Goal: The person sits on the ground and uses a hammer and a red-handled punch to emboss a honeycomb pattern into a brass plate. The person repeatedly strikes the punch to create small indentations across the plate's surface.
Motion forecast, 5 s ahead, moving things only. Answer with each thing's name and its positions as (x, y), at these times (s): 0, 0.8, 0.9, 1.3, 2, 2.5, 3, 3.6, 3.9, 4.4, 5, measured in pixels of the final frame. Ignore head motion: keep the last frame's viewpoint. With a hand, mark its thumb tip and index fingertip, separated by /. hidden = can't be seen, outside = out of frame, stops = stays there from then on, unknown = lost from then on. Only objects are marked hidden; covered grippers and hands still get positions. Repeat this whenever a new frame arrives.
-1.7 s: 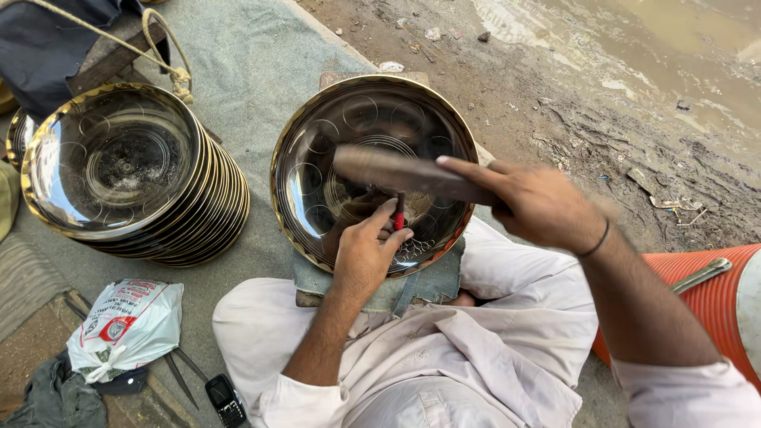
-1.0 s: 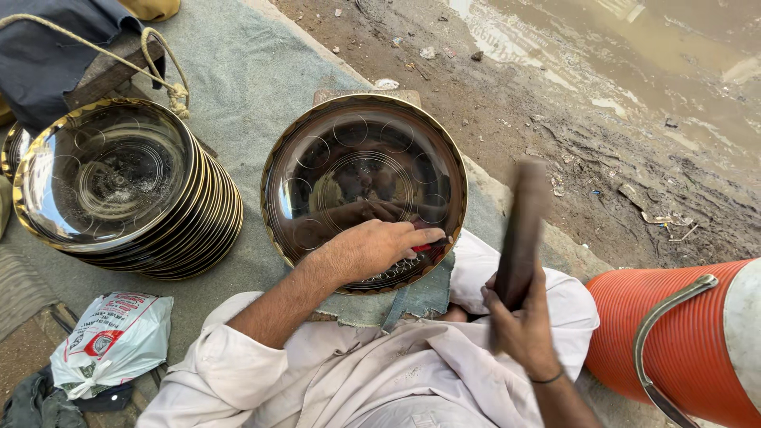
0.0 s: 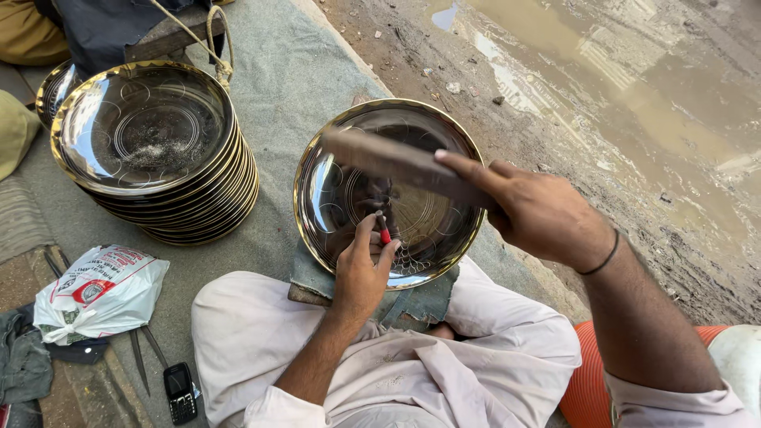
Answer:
dark wooden mallet stick: (422, 169) (523, 264) (512, 292) (478, 273) (427, 172) (536, 207) (495, 305) (539, 282) (482, 228) (469, 230) (596, 302)
red-handled metal punch: (384, 231) (423, 228) (429, 241) (429, 252) (372, 230) (405, 227) (429, 249) (420, 239) (400, 224) (356, 206) (391, 214)
left hand: (396, 244)/(381, 216) (420, 246)/(434, 212) (424, 256)/(447, 226) (419, 261)/(447, 248) (386, 240)/(366, 218) (409, 241)/(412, 203) (419, 262)/(445, 241) (416, 252)/(439, 225) (404, 238)/(402, 202) (371, 221)/(357, 193) (393, 232)/(391, 195)
right hand: (489, 208)/(445, 161) (500, 300)/(526, 248) (491, 317)/(518, 271) (480, 314)/(512, 276) (468, 204)/(420, 160) (515, 268)/(537, 204) (501, 348)/(528, 296) (510, 315)/(542, 271) (508, 263)/(517, 210) (452, 266)/(486, 223) (486, 296)/(501, 267)

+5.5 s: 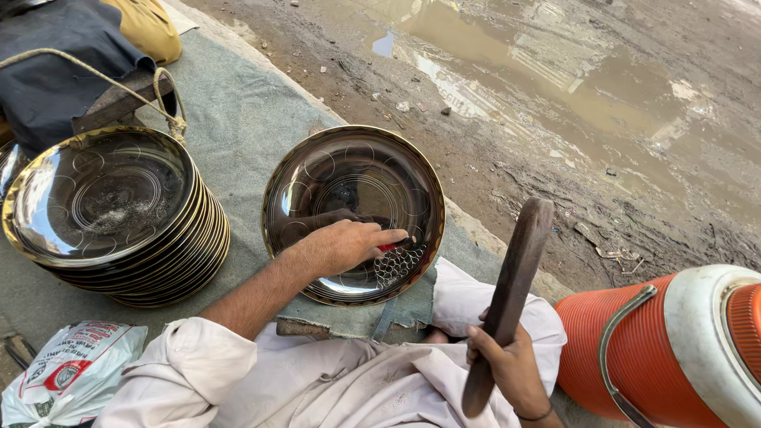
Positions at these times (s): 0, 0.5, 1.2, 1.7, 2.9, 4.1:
dark wooden mallet stick: (509, 303) (461, 284) (493, 321) (474, 258) (519, 237) (469, 244)
red-handled metal punch: (390, 245) (387, 244) (400, 235) (392, 235) (401, 233) (381, 237)
left hand: (382, 257)/(403, 234) (382, 258)/(399, 230) (397, 250)/(411, 218) (393, 246)/(400, 217) (398, 247)/(407, 214) (387, 249)/(382, 220)
right hand: (470, 330)/(477, 320) (448, 316)/(464, 305) (473, 349)/(486, 322) (490, 302)/(496, 245) (502, 289)/(525, 222) (493, 280)/(476, 219)

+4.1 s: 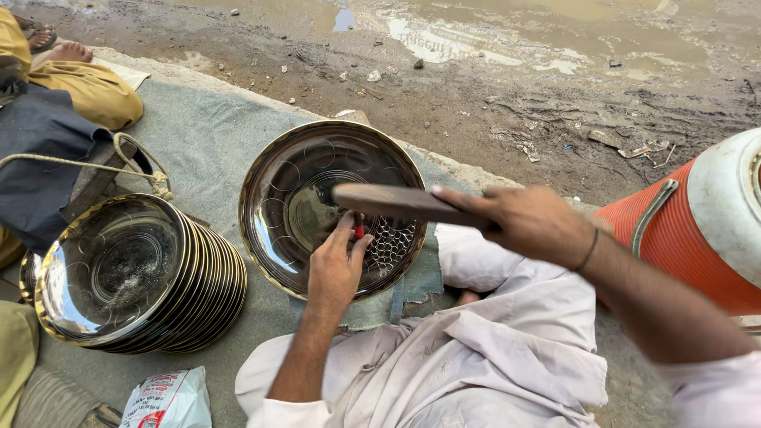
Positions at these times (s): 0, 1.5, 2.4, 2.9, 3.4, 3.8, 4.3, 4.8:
dark wooden mallet stick: (440, 208) (487, 261) (520, 241) (453, 179) (385, 182) (443, 155) (434, 170) (504, 259)
red-handled metal punch: (359, 228) (397, 236) (391, 230) (364, 227) (343, 239) (355, 231) (368, 226) (402, 244)
left hand: (369, 237)/(356, 211) (394, 249)/(408, 220) (390, 244)/(398, 215) (374, 239)/(363, 213) (360, 242)/(344, 232) (371, 238)/(349, 220) (380, 235)/(363, 205) (397, 256)/(410, 229)
right hand: (477, 235)/(436, 182) (515, 301)/(507, 238) (512, 291)/(535, 234) (484, 213)/(444, 161) (390, 188)/(327, 182) (424, 177)/(370, 158) (486, 211)/(440, 154) (525, 293)/(506, 240)

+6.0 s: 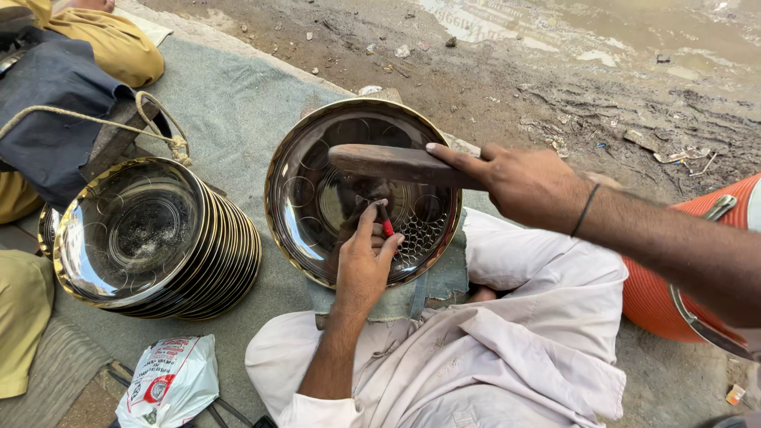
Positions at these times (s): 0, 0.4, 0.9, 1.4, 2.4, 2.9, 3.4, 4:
dark wooden mallet stick: (458, 170) (427, 157) (481, 225) (458, 215) (479, 137) (483, 255) (461, 208) (468, 150)
red-handled metal punch: (386, 224) (387, 221) (423, 232) (408, 229) (402, 221) (423, 248) (402, 228) (393, 221)
left hand: (399, 236)/(379, 202) (400, 232)/(379, 201) (421, 247)/(433, 216) (409, 243)/(414, 214) (409, 240)/(398, 204) (419, 262)/(438, 237) (404, 248)/(401, 211) (401, 241)/(394, 206)
right hand: (491, 172)/(435, 149) (475, 189)/(423, 138) (507, 275)/(508, 211) (495, 256)/(491, 194) (493, 204)/(476, 131) (502, 300)/(514, 248) (495, 250)/(491, 187) (498, 207)/(479, 138)

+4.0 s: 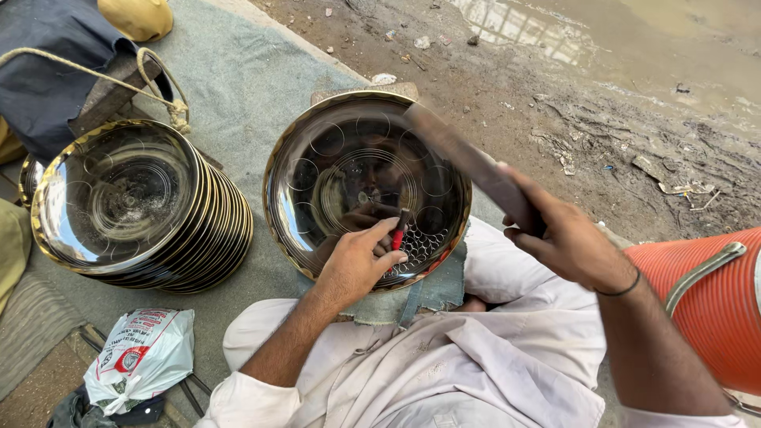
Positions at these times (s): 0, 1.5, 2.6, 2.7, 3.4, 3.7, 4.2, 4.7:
dark wooden mallet stick: (487, 176) (481, 201) (490, 261) (479, 249) (443, 182) (468, 198) (509, 289) (490, 247)
red-handled metal punch: (398, 234) (371, 232) (390, 248) (386, 244) (345, 239) (374, 236) (385, 253) (380, 250)
left hand: (404, 256)/(401, 219) (380, 251)/(369, 215) (389, 268)/(401, 232) (384, 264)/(390, 226) (363, 252)/(341, 229) (382, 259)/(373, 221) (383, 272)/(397, 235) (382, 271)/(391, 232)
right hand: (509, 239)/(501, 166) (474, 259)/(484, 216) (489, 313)/(499, 269) (489, 291)/(497, 247) (456, 199)/(429, 159) (490, 246)/(482, 200) (508, 346)/(524, 291) (498, 305)/(505, 235)

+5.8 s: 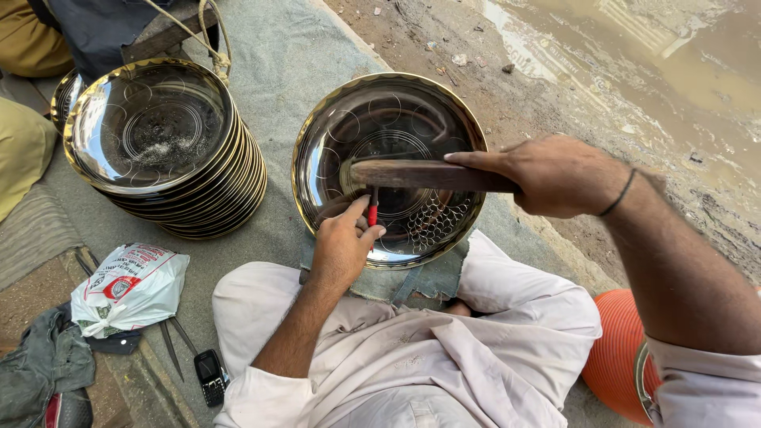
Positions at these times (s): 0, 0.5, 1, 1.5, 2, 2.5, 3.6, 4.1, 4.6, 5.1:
dark wooden mallet stick: (470, 177) (414, 100) (485, 197) (525, 295) (511, 201) (486, 161) (527, 273) (481, 254) (467, 186) (522, 284)
red-handled metal punch: (372, 210) (355, 217) (389, 214) (409, 232) (386, 212) (342, 198) (419, 218) (411, 215) (380, 221) (416, 201)
left hand: (383, 230)/(371, 199) (370, 224)/(351, 208) (393, 234)/(383, 202) (401, 247)/(425, 220) (386, 233)/(384, 192) (359, 207)/(341, 182) (410, 231)/(433, 207) (407, 228)/(427, 200) (387, 228)/(376, 193) (423, 215)/(414, 179)
right hand: (525, 186)/(442, 154) (457, 154)/(418, 66) (540, 220)/(489, 177) (505, 348)/(539, 300) (507, 263)/(520, 194) (478, 215)/(506, 146) (488, 314)/(530, 274) (481, 310)/(507, 264) (455, 240)/(493, 194) (498, 311)/(534, 265)

